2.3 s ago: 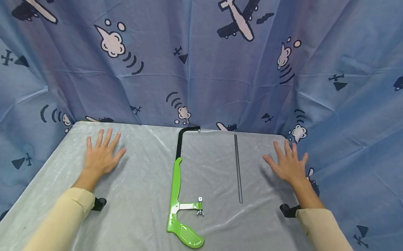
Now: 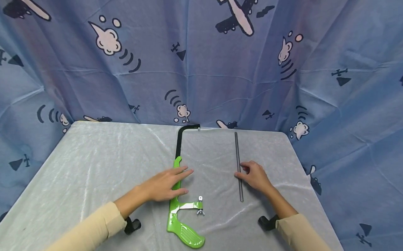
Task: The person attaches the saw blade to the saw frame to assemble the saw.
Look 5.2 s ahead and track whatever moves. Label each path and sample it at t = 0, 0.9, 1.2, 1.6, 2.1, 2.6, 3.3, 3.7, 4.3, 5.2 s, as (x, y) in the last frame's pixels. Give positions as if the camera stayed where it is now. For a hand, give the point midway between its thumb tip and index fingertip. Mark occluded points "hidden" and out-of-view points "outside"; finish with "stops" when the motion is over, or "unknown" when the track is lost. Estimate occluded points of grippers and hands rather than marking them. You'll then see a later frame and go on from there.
thin metal saw blade: (239, 167) (239, 167) (239, 167) (238, 166) (238, 166) (237, 166) (235, 165) (232, 164) (223, 163) (207, 163)
left hand: (197, 180) (200, 197) (200, 202) (201, 203) (200, 206) stops
right hand: (245, 169) (245, 169) (245, 169) (245, 169) (244, 168) (244, 167) (242, 166) (239, 165) (230, 165) (215, 163)

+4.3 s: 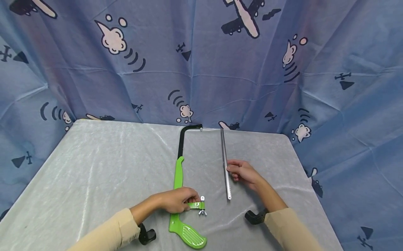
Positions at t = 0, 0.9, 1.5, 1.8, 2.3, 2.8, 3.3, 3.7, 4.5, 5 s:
thin metal saw blade: (225, 164) (210, 163) (205, 162) (205, 162) (205, 162) (205, 162) (203, 163) stops
right hand: (232, 166) (217, 164) (213, 164) (212, 164) (213, 165) (212, 165) stops

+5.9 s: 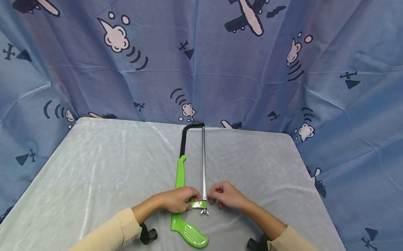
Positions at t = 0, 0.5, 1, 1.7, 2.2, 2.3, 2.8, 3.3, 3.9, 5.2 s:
right hand: (216, 197) (215, 205) (213, 208) (211, 213) (211, 213) (211, 213) (213, 212) stops

